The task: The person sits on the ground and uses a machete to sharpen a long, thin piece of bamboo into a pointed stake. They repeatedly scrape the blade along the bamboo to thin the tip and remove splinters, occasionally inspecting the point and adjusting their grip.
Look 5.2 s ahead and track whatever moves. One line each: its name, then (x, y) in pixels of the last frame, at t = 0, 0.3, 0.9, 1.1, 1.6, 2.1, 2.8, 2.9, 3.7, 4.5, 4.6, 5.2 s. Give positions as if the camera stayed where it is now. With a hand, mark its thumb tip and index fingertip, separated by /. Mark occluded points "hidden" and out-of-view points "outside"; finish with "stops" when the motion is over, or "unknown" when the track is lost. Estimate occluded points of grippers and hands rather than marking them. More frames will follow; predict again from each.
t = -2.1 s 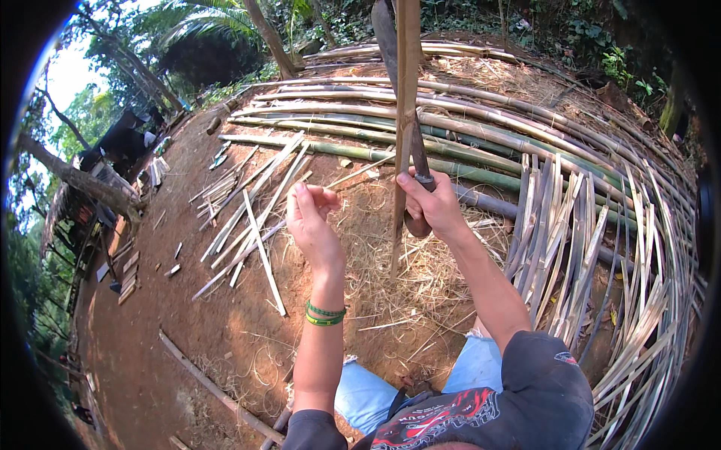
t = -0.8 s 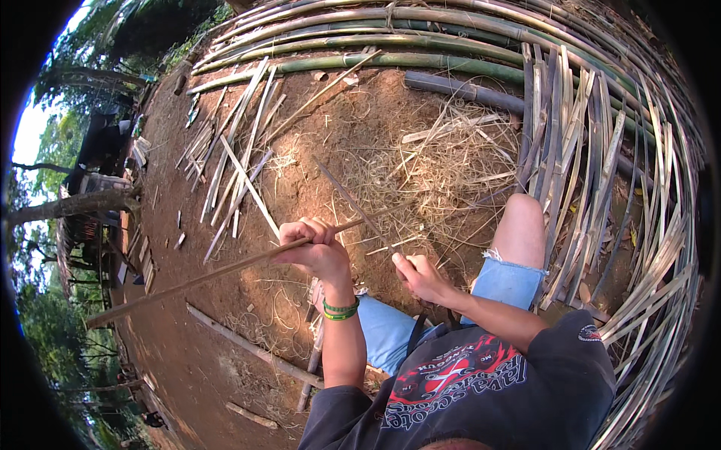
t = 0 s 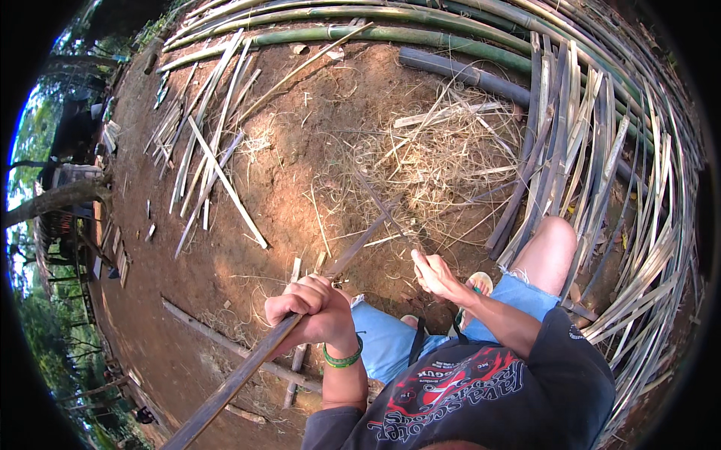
machete with wooden handle: (392, 220) (396, 224) (403, 222) (425, 226) (421, 214) (363, 230) (384, 221) (406, 200) (389, 217) (406, 199) (393, 214) (410, 193)
bamboo strip with dark outer skin: (321, 287) (311, 280) (317, 277) (311, 282) (274, 286) (307, 276) (292, 269) (293, 260) (302, 259) (305, 253) (303, 256) (288, 236)
left hand: (259, 364)/(298, 312) (243, 352)/(283, 307) (249, 354)/(289, 306) (243, 346)/(283, 300) (183, 358)/(225, 320) (219, 337)/(275, 311) (205, 325)/(259, 303) (204, 313)/(257, 292) (216, 310)/(266, 289) (220, 294)/(270, 277) (219, 297)/(268, 280) (190, 279)/(245, 264)
right hand: (416, 256)/(422, 279) (415, 252)/(422, 277) (419, 245)/(427, 269) (431, 239)/(437, 262) (430, 228)/(432, 247) (392, 251)/(399, 256) (403, 233)/(416, 249) (413, 216)/(423, 240) (406, 230)/(419, 249) (412, 220)/(416, 243) (408, 228)/(413, 247) (416, 201)/(414, 215)

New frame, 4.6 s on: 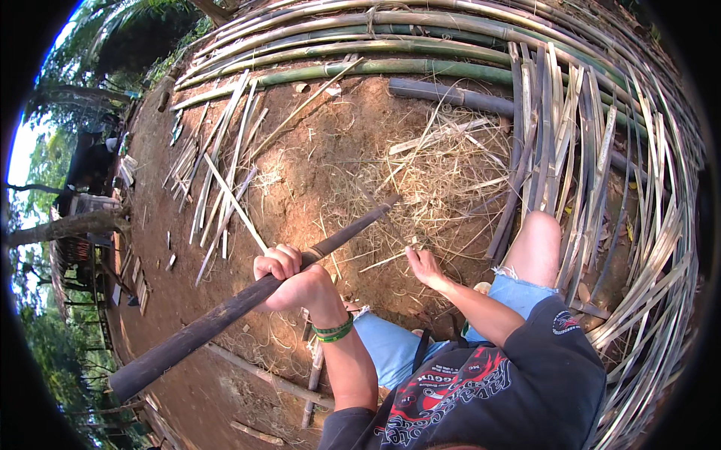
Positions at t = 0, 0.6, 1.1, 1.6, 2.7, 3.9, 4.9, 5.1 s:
machete with wooden handle: (395, 232) (411, 211) (388, 219) (395, 218) (390, 220) (372, 221) (421, 208) (414, 214)
bamboo strip with dark outer skin: (304, 258) (294, 243) (281, 247) (281, 247) (285, 247) (296, 242) (302, 230) (304, 233)
left hand: (236, 290)/(276, 277) (212, 275)/(258, 266) (202, 272)/(243, 269) (205, 272)/(242, 266) (207, 283)/(245, 267) (205, 273)/(258, 267) (207, 260)/(264, 254) (209, 260)/(267, 257)
right hand: (409, 243)/(417, 262) (417, 218)/(416, 232) (402, 226)/(405, 244) (403, 223)/(404, 241) (402, 228)/(405, 245) (394, 237)/(396, 234) (435, 224)/(438, 224) (431, 228)/(433, 225)

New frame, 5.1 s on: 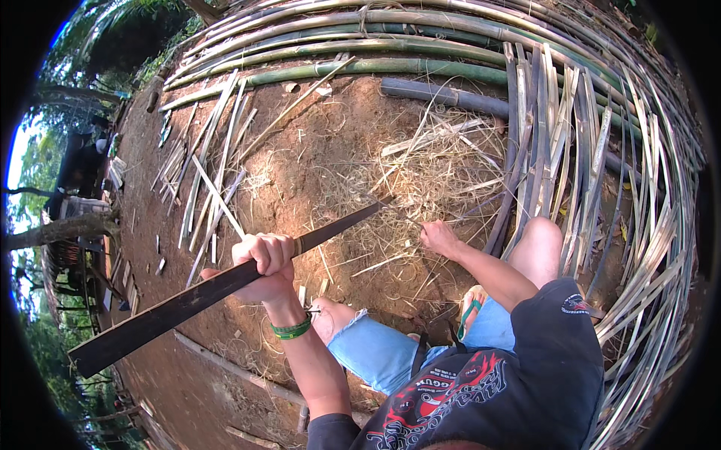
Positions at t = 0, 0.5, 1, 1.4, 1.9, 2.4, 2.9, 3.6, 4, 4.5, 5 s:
machete with wooden handle: (408, 218) (424, 207) (420, 207) (395, 235) (414, 228) (408, 220) (405, 232) (417, 222) (416, 216) (411, 216) (408, 218)
bamboo strip with dark outer skin: (296, 245) (290, 236) (283, 254) (285, 272) (285, 269) (284, 271) (287, 280) (295, 276) (295, 279) (298, 299) (297, 302)
left hand: (197, 277)/(258, 272) (196, 283)/(247, 259) (130, 386)/(139, 337) (135, 397)/(175, 383) (138, 397)/(174, 379) (140, 403)/(180, 382) (145, 414)/(187, 392) (144, 383)/(184, 389) (148, 386)/(189, 384) (159, 427)/(209, 407) (156, 421)/(208, 404)
right hand: (425, 232)/(427, 229) (441, 228)/(442, 228) (437, 225)/(439, 224) (414, 247)/(416, 242) (424, 247)/(428, 245) (426, 244)/(430, 242) (425, 250)/(428, 247) (431, 242)/(435, 239) stops

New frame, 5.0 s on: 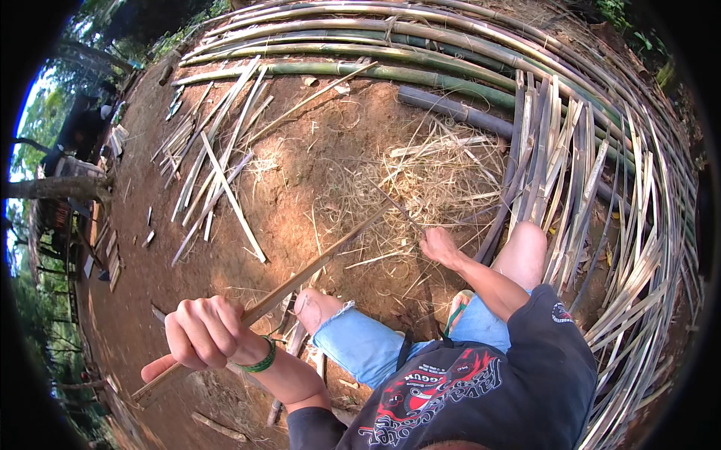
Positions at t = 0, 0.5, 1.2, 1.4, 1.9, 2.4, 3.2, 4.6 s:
machete with wooden handle: (408, 216) (427, 218) (432, 211) (427, 214) (421, 228) (405, 227) (394, 238) (392, 234)
bamboo strip with dark outer skin: (295, 279) (257, 269) (206, 209) (220, 158) (255, 158) stops
left hand: (139, 372)/(203, 359) (147, 344)/(168, 321) (174, 328)/(176, 313) (183, 268)/(196, 267) (385, 228)/(397, 239) (404, 232)/(411, 240) (387, 250)/(388, 260) (387, 250)/(384, 257)
right hand: (426, 239)/(431, 241) (443, 238)/(444, 236) (450, 236)/(454, 232) (446, 238)/(448, 230) (423, 249)/(434, 227) (438, 244)/(446, 225) (553, 288)/(562, 288) (543, 261)/(552, 266)

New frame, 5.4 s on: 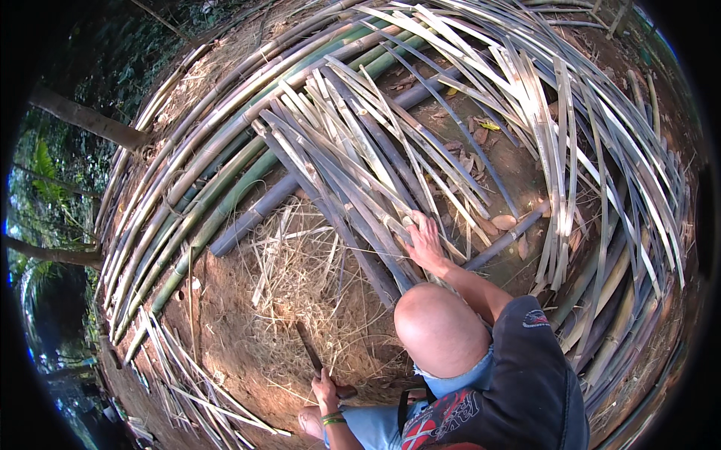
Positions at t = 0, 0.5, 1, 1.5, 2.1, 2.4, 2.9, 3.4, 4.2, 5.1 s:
machete with wooden handle: (313, 355) (313, 351) (313, 354) (313, 352) (312, 351) (312, 351) (312, 349) (318, 343) (331, 402) (361, 361)
grey bamboo strip: hidden hidden (360, 196) (360, 196) (360, 196) (368, 194) (371, 159) (326, 153) (267, 383) (256, 395)
pale bamboo strip: (419, 152) (419, 152) (411, 154) (410, 163) (410, 163) (410, 163) (410, 163) hidden hidden hidden
left hand: (323, 368)/(328, 374) (327, 365)/(330, 370) (324, 367)/(330, 373) (324, 367)/(328, 373) (324, 367)/(328, 373) (325, 366)/(329, 371) (323, 363)/(330, 369) (321, 360)/(324, 365) (321, 402)/(336, 397) (318, 402)/(331, 394)
right hand: (408, 243)/(410, 228) (399, 237)/(402, 222) (428, 178)/(437, 156) (433, 212)/(441, 207) (421, 246)/(420, 224) (429, 235)/(435, 226) (479, 200)/(485, 188) (332, 208)/(341, 192) (287, 367)/(295, 364) (354, 358)/(366, 366)

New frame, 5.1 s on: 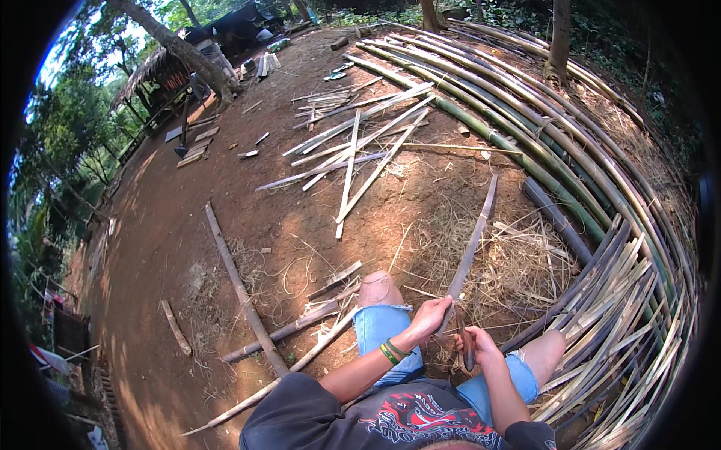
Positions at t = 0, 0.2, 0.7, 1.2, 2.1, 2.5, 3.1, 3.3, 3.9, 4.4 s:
machete with wooden handle: (463, 330) (470, 328) (492, 298) (495, 243) (484, 234) (447, 248) (444, 242) (478, 222) (475, 263) (438, 287)
grey bamboo strip: (473, 245) (468, 243) (475, 216) (493, 206) (490, 218) (485, 216) (485, 212) (478, 208) (477, 251) (473, 247)
left hand: (448, 298)/(452, 310) (446, 292)/(448, 291) (444, 254)/(463, 239) (475, 236)/(476, 229) (466, 256)/(463, 247) (450, 261)/(448, 254) (442, 254)/(441, 248) (439, 242)/(439, 238) (450, 321)/(442, 301) (437, 324)/(430, 307)
right hand: (466, 324)/(457, 334) (477, 328)/(470, 339) (488, 324)/(481, 332) (492, 304)/(485, 315) (488, 285)/(485, 297) (478, 287)/(473, 299) (471, 276)/(468, 287) (483, 250)/(478, 268) (484, 315)/(476, 336) (471, 330)/(468, 345)

